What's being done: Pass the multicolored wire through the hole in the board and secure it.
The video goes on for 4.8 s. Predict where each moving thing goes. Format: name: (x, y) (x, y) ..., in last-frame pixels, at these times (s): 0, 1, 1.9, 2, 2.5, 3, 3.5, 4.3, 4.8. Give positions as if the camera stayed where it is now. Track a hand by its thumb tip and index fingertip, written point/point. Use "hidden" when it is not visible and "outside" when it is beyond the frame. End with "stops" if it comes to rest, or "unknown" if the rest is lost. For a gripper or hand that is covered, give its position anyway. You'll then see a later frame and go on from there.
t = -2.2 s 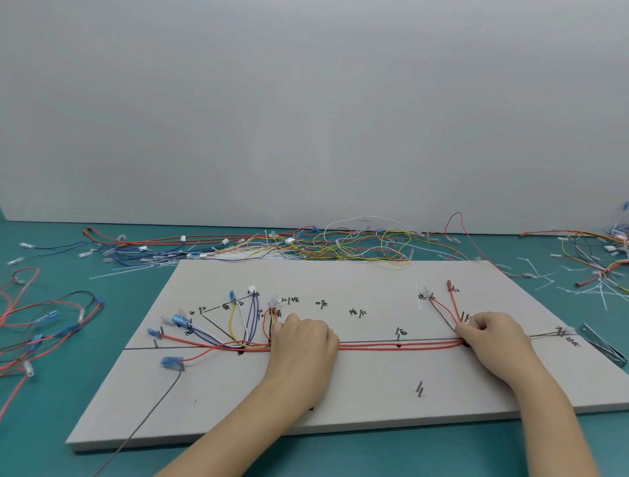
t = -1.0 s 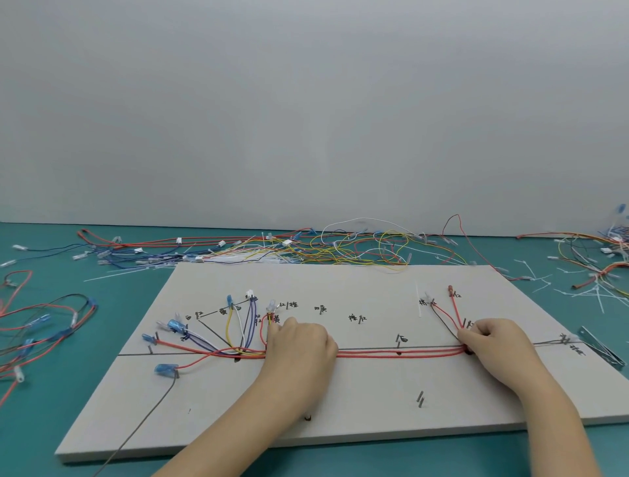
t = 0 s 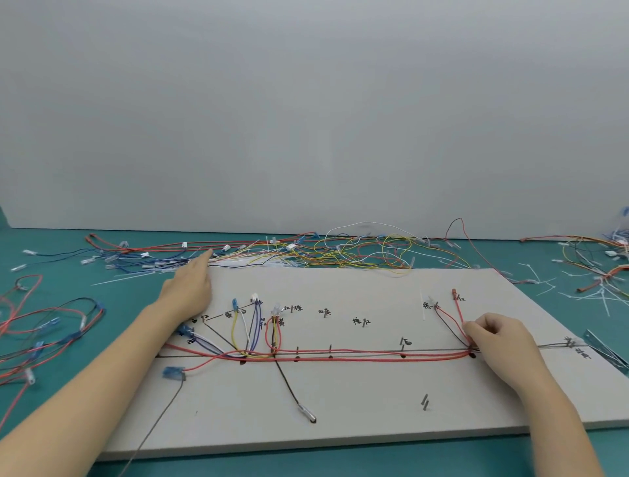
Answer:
multicolored wire harness with white connector: (332, 253) (332, 253) (330, 279) (339, 294) (358, 319) (340, 321) (318, 327) (335, 338) (336, 333)
gray and red wires: (381, 352) (381, 352) (432, 352) stops
left hand: (203, 276)/(209, 249) (204, 273)/(211, 265) (335, 297)/(340, 301) (343, 324)/(348, 327) (335, 315)/(357, 313) (339, 295)/(342, 304) (303, 290)/(304, 308) (330, 328)/(326, 344) (330, 298)/(342, 286)
right hand: (467, 325)/(471, 343) (462, 327)/(471, 345) (345, 313)/(342, 275) (353, 315)/(335, 282) (356, 317)/(354, 296) (343, 331)/(330, 312) (341, 315)/(333, 316) (344, 288)/(341, 287) (339, 305)/(324, 305)

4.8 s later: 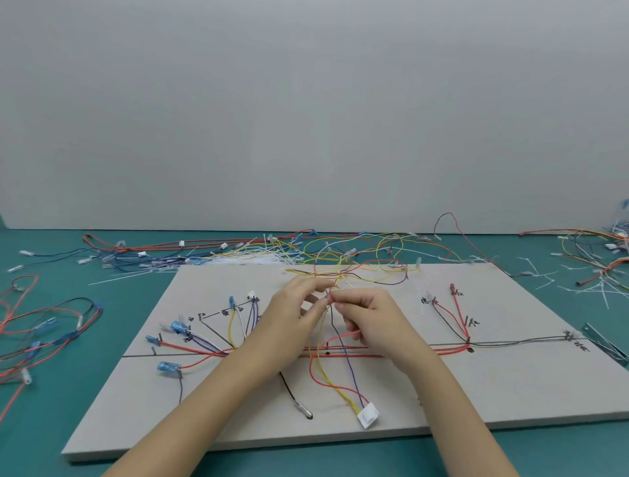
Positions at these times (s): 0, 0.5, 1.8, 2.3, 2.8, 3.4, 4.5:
multicolored wire harness with white connector: (334, 329) (335, 325) (314, 326) (322, 326) (329, 325) (334, 326) (328, 326)
left hand: (327, 294)/(338, 282) (312, 281)/(327, 286) (331, 286)/(335, 288) unknown
right hand: (336, 301)/(320, 301) (356, 312)/(340, 316) (349, 293)/(335, 296) unknown

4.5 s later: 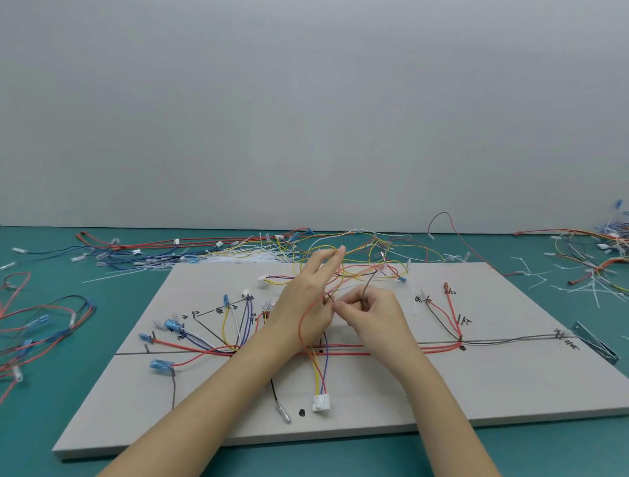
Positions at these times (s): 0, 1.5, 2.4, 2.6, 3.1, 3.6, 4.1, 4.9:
multicolored wire harness with white connector: (322, 325) (339, 329) (337, 323) (337, 318) (330, 328) (328, 312) (319, 303) (325, 327)
left hand: (322, 299)/(344, 246) (343, 305)/(346, 259) (319, 285)/(337, 278) (349, 296)/(346, 273) (341, 277)/(329, 257) (299, 244)/(287, 220) (300, 252)/(310, 222) (303, 240)/(309, 243)
right hand: (336, 302)/(336, 307) (352, 292)/(349, 294) (364, 290)/(355, 290) (365, 284)/(357, 282) (380, 264)/(379, 263) (413, 260)/(401, 258) (359, 315)/(353, 315) (428, 268)/(430, 279)

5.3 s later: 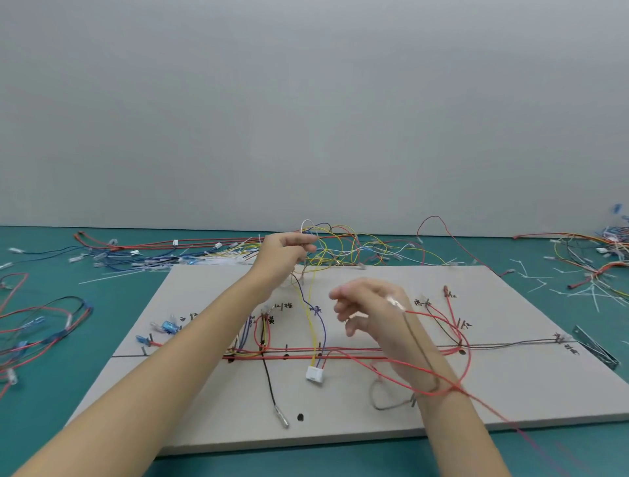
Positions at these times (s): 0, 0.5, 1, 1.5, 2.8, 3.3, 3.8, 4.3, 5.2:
multicolored wire harness with white connector: (320, 334) (323, 336) (346, 324) (370, 335) (379, 328) (368, 326) (407, 324) (420, 350) (387, 352)
left hand: (300, 255)/(317, 239) (305, 264)/(328, 236) (330, 287)/(338, 256) (336, 263)/(327, 265) (301, 228)/(303, 245) (336, 297)/(333, 298) (307, 275)/(301, 268) (328, 275)/(323, 253) (311, 271)/(325, 265)
right hand: (338, 293)/(331, 304) (308, 310)/(306, 320) (341, 278)/(329, 285) (337, 280)/(326, 286) (361, 268)/(356, 284) (370, 259)/(354, 282) (426, 249)/(439, 281) (407, 253)/(428, 290) (361, 282)/(346, 293)

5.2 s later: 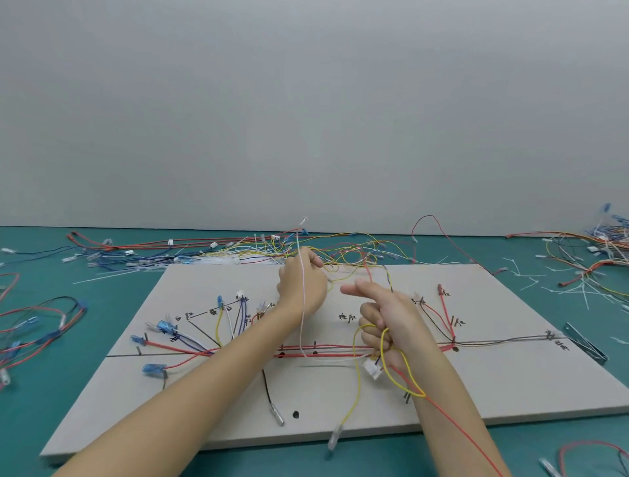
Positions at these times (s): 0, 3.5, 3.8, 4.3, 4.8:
multicolored wire harness with white connector: (381, 349) (420, 358) (404, 342) (389, 337) (386, 337)
left hand: (307, 270)/(321, 264) (215, 243)/(211, 250) (201, 240)/(210, 234) (212, 230)/(209, 243) (244, 237)/(251, 242)
right hand: (356, 281)/(341, 291) (420, 280)/(450, 318) (394, 261)/(416, 284) (400, 258)/(409, 277) (389, 262)/(398, 282)

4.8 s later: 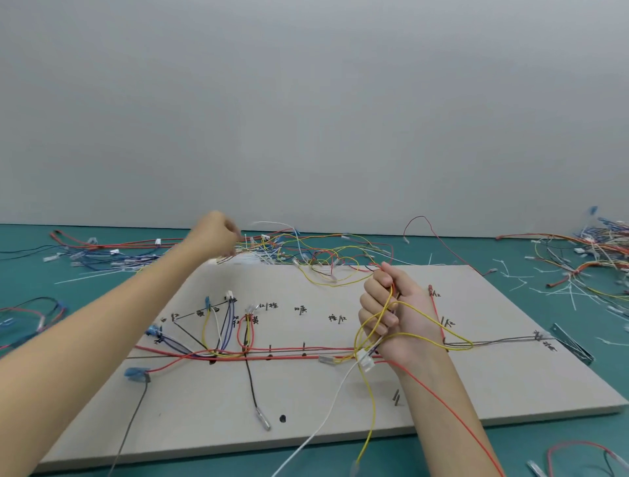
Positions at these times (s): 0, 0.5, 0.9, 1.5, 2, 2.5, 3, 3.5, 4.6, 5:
multicolored wire harness with white connector: (375, 339) (377, 328) (374, 328) (350, 291) (280, 297) (226, 312) (234, 327) (262, 322) (309, 246) (282, 359)
left hand: (234, 237)/(241, 242) (220, 226)/(219, 232) (363, 325)/(354, 352) (295, 255)/(306, 272) (242, 203)/(227, 218) (189, 170)/(170, 211) (260, 198)/(248, 213) (274, 204)/(293, 230) unknown
right hand: (379, 263)/(388, 283) (389, 260)/(380, 264) (398, 257)/(382, 256) (398, 282)/(391, 236) (350, 323)/(318, 266) (371, 299)/(380, 238) (289, 291)/(285, 280) (266, 304)/(262, 312) (400, 252)/(389, 241) (371, 274)/(396, 281)

